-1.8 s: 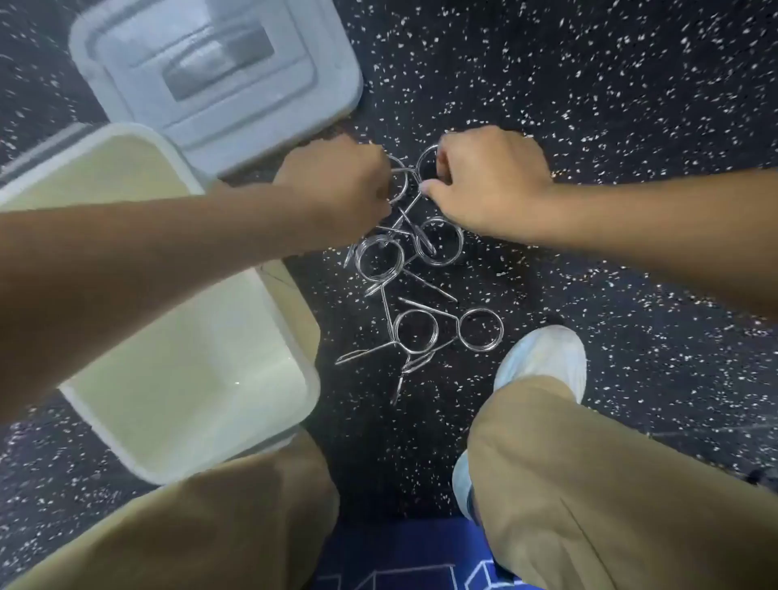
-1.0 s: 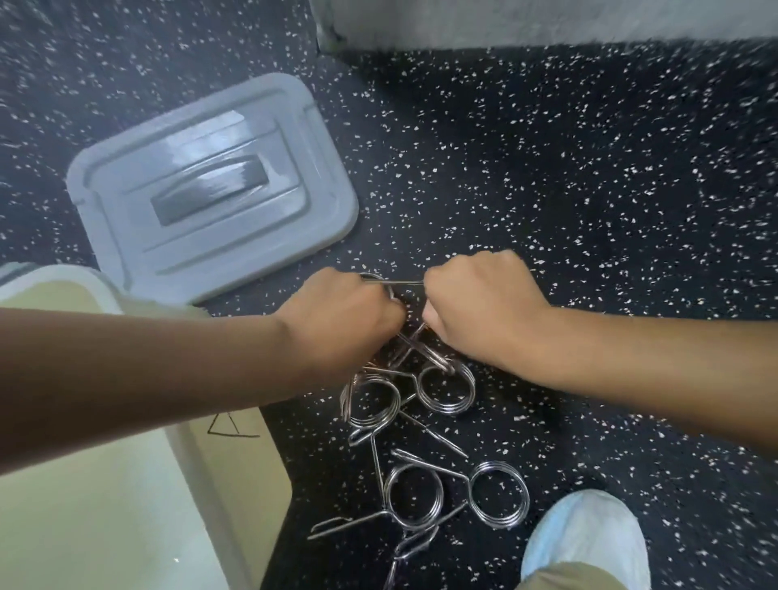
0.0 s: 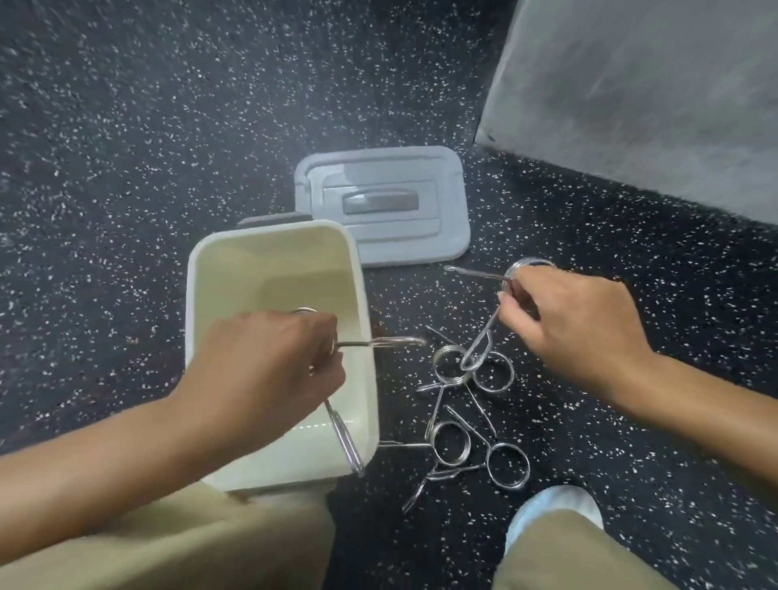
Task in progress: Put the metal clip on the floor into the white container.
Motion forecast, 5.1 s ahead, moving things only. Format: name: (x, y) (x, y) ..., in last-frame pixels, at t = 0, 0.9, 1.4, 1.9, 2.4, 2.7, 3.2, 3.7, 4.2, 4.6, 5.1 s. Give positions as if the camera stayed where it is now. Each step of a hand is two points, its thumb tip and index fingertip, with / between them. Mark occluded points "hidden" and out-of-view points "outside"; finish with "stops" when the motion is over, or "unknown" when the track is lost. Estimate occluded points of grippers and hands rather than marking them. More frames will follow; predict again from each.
metal spring clip: (326, 353) (315, 397) (314, 400) (316, 392) stops
metal spring clip: (511, 290) (408, 278) (292, 275) (280, 303) (291, 307) stops
left hand: (336, 353)/(308, 365) (299, 395)/(300, 397) (314, 385)/(304, 389) (293, 401)/(261, 421) (280, 388)/(251, 413) (284, 367)/(259, 390) (331, 338)/(295, 362) (440, 377)/(412, 376) (433, 384)/(436, 376) (440, 369)/(439, 372) (449, 366)/(438, 376)
right hand: (508, 292)/(531, 313) (396, 277)/(418, 290) (294, 272)/(302, 271) (270, 309)/(290, 302) (280, 295)/(291, 292) (293, 285)/(289, 291) (389, 297)/(406, 293) (491, 356)/(493, 354) (502, 376)/(499, 376) (512, 386)/(508, 389) (524, 370)/(515, 376)

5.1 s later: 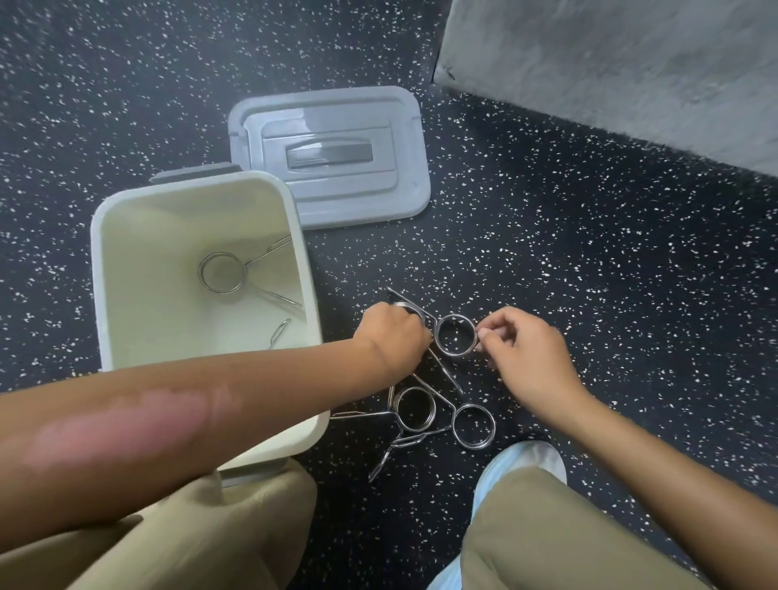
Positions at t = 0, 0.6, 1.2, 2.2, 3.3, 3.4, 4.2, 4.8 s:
metal spring clip: (408, 328) (386, 300) (254, 322) (246, 372) (240, 378) stops
metal spring clip: (450, 335) (442, 337) (436, 321) (403, 296) (189, 269) (187, 273) (220, 280) (238, 322)
left hand: (410, 331)/(400, 341) (393, 299)/(358, 317) (271, 329)/(216, 361) (243, 366)/(238, 381) (171, 342)/(133, 394) (166, 342)/(124, 391) (184, 343)/(136, 387) (230, 309)/(194, 347)
right hand: (487, 330)/(478, 337) (443, 322)/(459, 343) (441, 322)/(449, 340) (394, 289)/(404, 313) (238, 238)/(228, 252) (221, 238)/(227, 252) (237, 263)/(243, 271) (282, 231)/(265, 238)

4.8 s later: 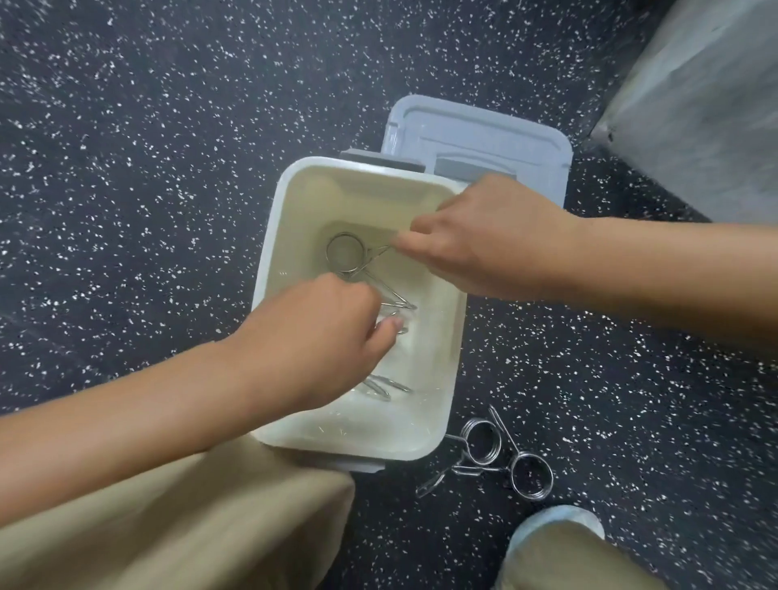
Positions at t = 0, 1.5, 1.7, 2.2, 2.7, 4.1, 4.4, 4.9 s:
metal spring clip: (475, 443) (477, 443) (472, 437) (503, 412) (583, 337) (359, 355) (374, 356) (376, 350)
metal spring clip: (524, 471) (515, 463) (514, 463) (554, 444) (581, 382) (526, 342) (530, 340) (534, 280)
left hand: (406, 308)/(355, 332) (452, 440)/(472, 420) (453, 441)/(458, 428) (489, 396)/(499, 403) (568, 337)/(584, 346) (365, 350)/(366, 352) (362, 349)/(370, 362) (384, 326)/(378, 327)
right hand: (453, 244)/(443, 248) (513, 450)/(527, 478) (516, 458)/(525, 478) (553, 449)/(571, 472) (580, 381)/(583, 409) (528, 341)/(548, 376) (530, 336)/(544, 372) (532, 282)/(542, 317)

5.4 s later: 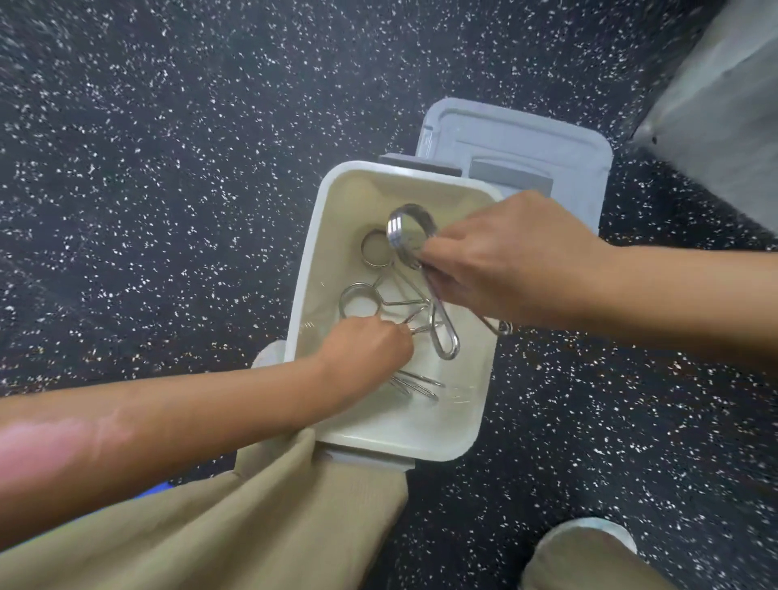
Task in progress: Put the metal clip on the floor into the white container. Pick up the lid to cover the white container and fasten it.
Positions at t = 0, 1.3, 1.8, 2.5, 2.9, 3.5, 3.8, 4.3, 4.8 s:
metal spring clip: (391, 353) (376, 343) (376, 343) (376, 343) (376, 343) (376, 343) (376, 343) hidden hidden
metal spring clip: (422, 258) (397, 276) (397, 276) (397, 276) (397, 276) (397, 276) (397, 276) hidden hidden
gray plastic lid with handle: (513, 176) (513, 176) (509, 174) (520, 190) (572, 233) (624, 308) (566, 298) (420, 298) (394, 300)
left hand: (370, 337)/(388, 335) (386, 296)/(356, 310) (404, 283)/(364, 301) (389, 292)/(363, 311) (389, 285)/(369, 302) (417, 279)/(392, 299) (396, 260)/(374, 283) (333, 257)/(307, 277) (352, 326)/(339, 296)
right hand: (441, 261)/(448, 262) (465, 190)/(481, 200) (511, 176)/(523, 155) (512, 179)/(527, 165) (568, 222)/(593, 213) (615, 291)/(655, 322) (557, 282)/(596, 324) (405, 296)/(444, 311) (424, 197)/(439, 206)

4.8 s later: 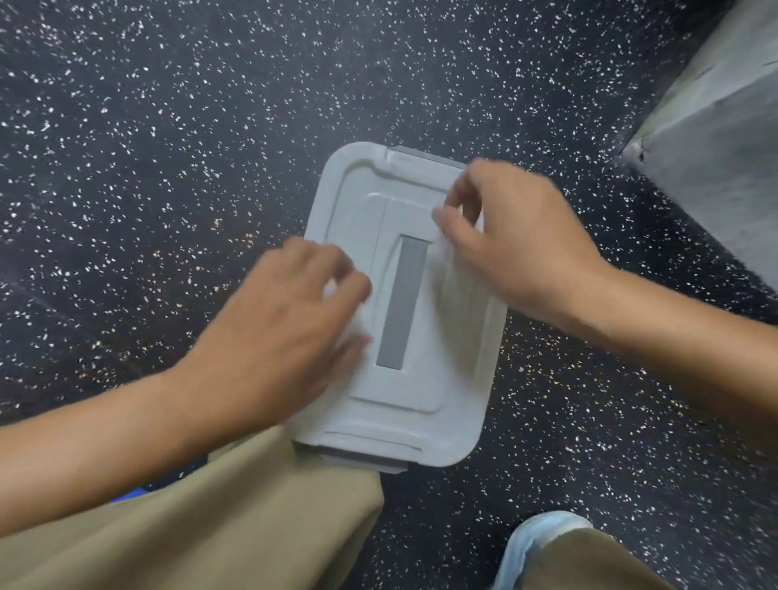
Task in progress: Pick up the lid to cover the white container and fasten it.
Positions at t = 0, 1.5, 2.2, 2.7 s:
gray plastic lid with handle: (401, 303) (408, 299) stops
left hand: (357, 328)/(343, 295) (414, 391)/(430, 369) (472, 315)/(447, 326) (497, 326)/(466, 325)
right hand: (441, 198)/(452, 208) (449, 145)/(449, 174) (515, 183)/(492, 226) (546, 328)/(524, 349)

